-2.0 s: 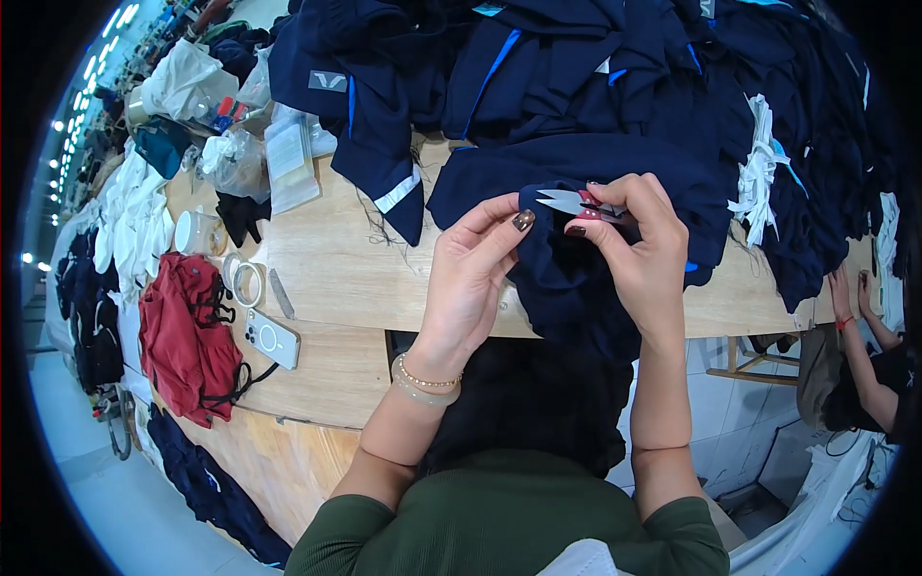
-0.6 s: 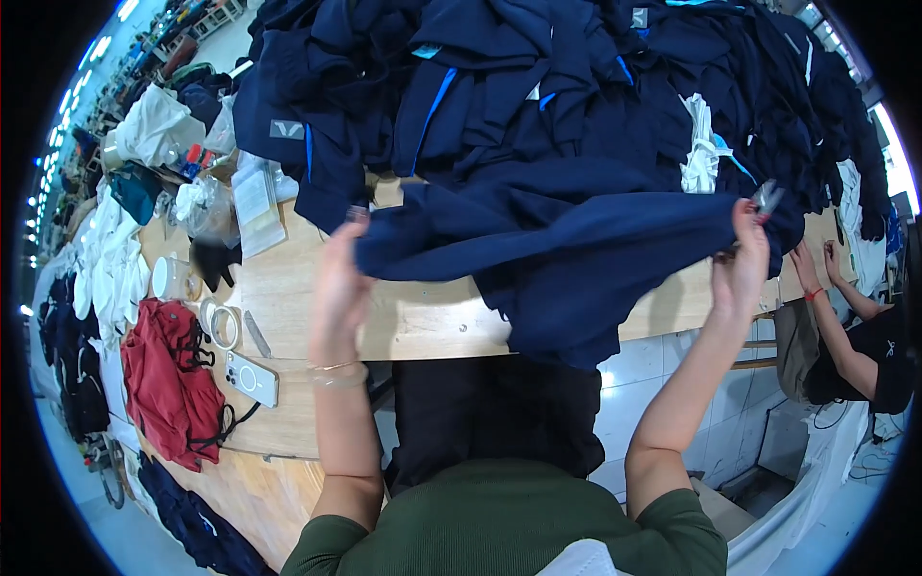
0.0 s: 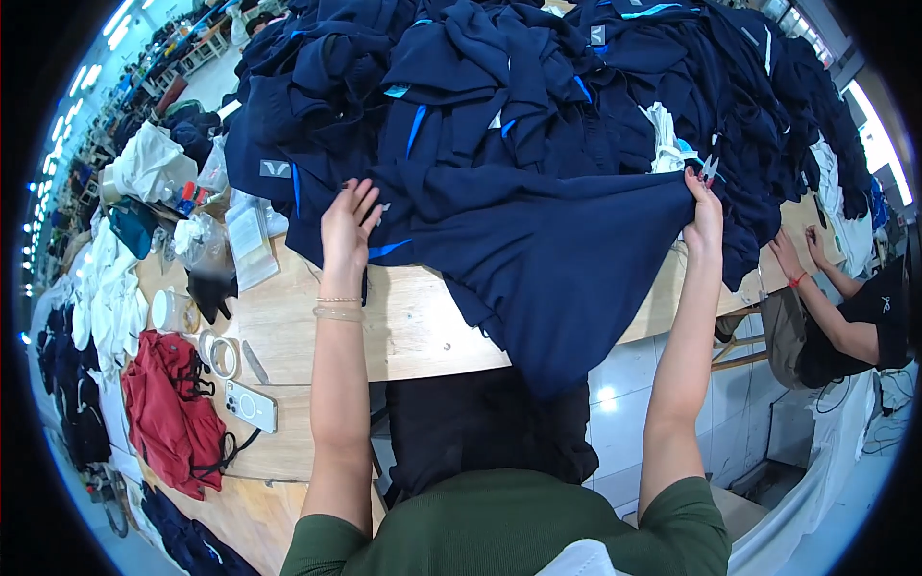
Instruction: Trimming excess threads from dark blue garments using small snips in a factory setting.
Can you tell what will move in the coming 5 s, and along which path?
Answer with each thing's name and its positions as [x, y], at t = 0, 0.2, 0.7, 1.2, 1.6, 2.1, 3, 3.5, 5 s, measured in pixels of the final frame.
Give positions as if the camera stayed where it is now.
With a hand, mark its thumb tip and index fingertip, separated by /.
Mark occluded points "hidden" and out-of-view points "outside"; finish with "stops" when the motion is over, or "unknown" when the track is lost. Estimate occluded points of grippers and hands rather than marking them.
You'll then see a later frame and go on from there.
red-handled thread snips: [707, 173] [707, 185] [716, 174] [711, 177] [723, 166] [718, 165] hidden [749, 106] hidden
navy garment with blue stripe: [555, 259] [556, 260] [546, 247] [552, 263] [538, 247] [551, 243] [762, 196] [737, 160] [690, 148]
left hand: [349, 185]/[358, 177] [430, 201]/[404, 186] [336, 152]/[361, 138] [418, 178]/[407, 190] [362, 119]/[378, 128] [369, 124]/[389, 128] [351, 233]/[382, 236] [414, 294]/[430, 291] [533, 250]/[466, 163]

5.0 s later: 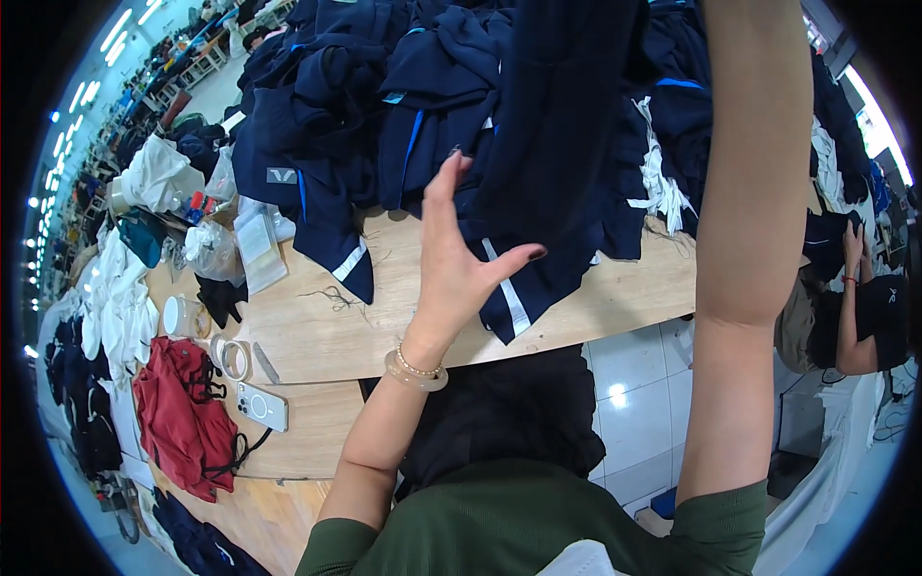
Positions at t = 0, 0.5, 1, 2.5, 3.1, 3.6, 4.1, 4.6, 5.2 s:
red-handled thread snips: hidden hidden hidden [494, 213] [539, 236] [528, 253] [525, 252] [530, 255] [543, 251]
navy garment with elastic waistband: hidden [293, 141] [433, 251] [484, 318] [484, 312] [487, 312] [488, 311] [489, 317] [490, 323]
left hand: [525, 239]/[457, 160] [120, 324]/[108, 292] [224, 404]/[217, 378] [479, 290]/[484, 282] [478, 256]/[488, 248] stops

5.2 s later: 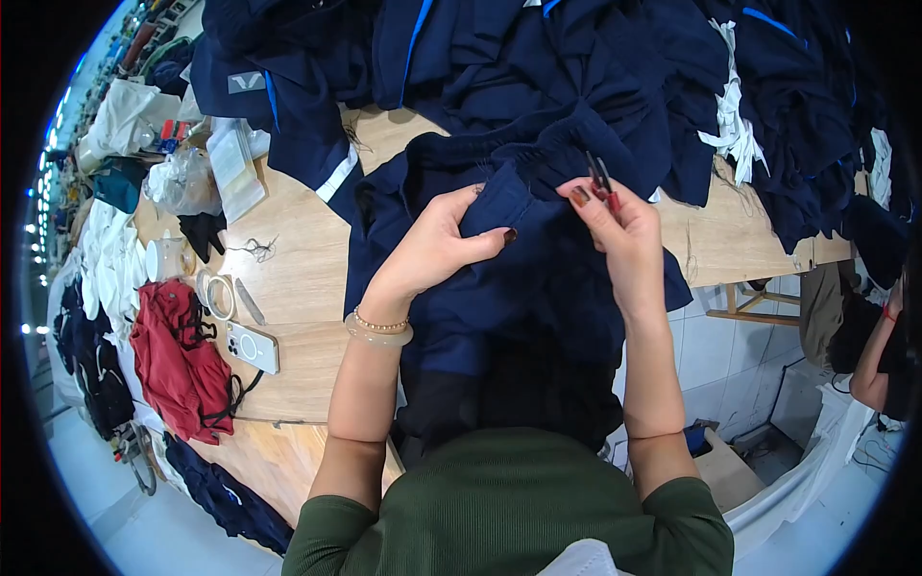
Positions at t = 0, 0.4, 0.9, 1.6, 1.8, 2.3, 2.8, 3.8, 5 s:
red-handled thread snips: [602, 184] [653, 167] [567, 201] [581, 207] [593, 228] [620, 198] [590, 215] [561, 234] [574, 193]
left hand: [510, 239]/[518, 210] [510, 247]/[518, 220] [516, 238]/[512, 229] [517, 228]/[512, 218] [520, 229]/[519, 212] [524, 235]/[516, 223] [516, 232]/[510, 226] [523, 219]/[517, 211] [507, 212]/[488, 177]
right hand: [574, 194]/[568, 188] [614, 163]/[611, 164] [542, 201]/[544, 202] [580, 219]/[589, 218] [586, 231]/[594, 238] [625, 212]/[618, 207] [541, 226]/[544, 184] [551, 238]/[561, 259] [548, 214]/[550, 211]

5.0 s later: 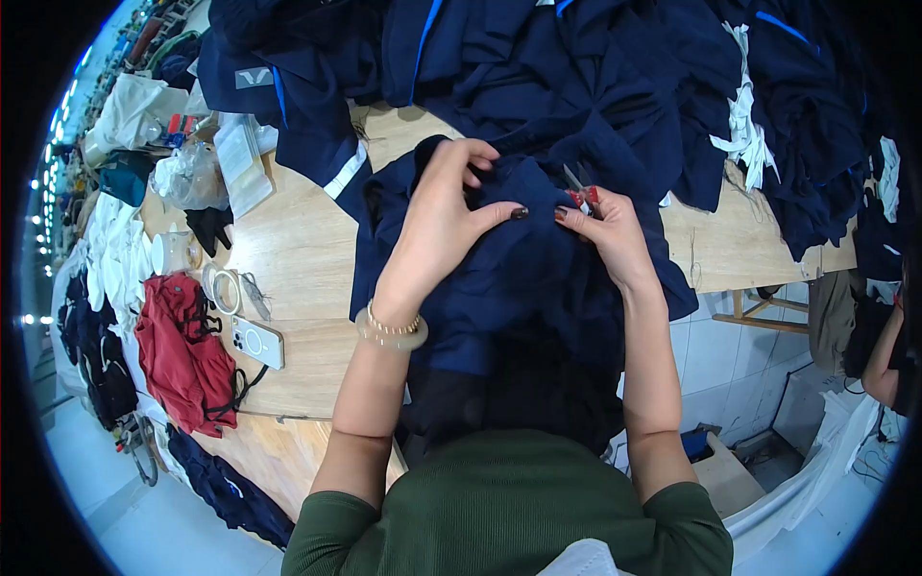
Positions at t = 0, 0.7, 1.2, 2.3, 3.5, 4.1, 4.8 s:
red-handled thread snips: [583, 194] [584, 185] [589, 179] [587, 164] [621, 170] [622, 172] [597, 162]
left hand: [516, 213]/[497, 177] [546, 213]/[538, 198] [525, 179]/[520, 174] [529, 177]/[520, 156] [522, 166]/[511, 148] [521, 167]/[513, 150] [550, 198]/[554, 182]
right hand: [557, 216]/[559, 212] [561, 205]/[561, 207] [562, 197]/[569, 203] [577, 178]/[572, 166] [592, 182]/[591, 174] [595, 181]/[599, 168] [573, 183]/[572, 198]

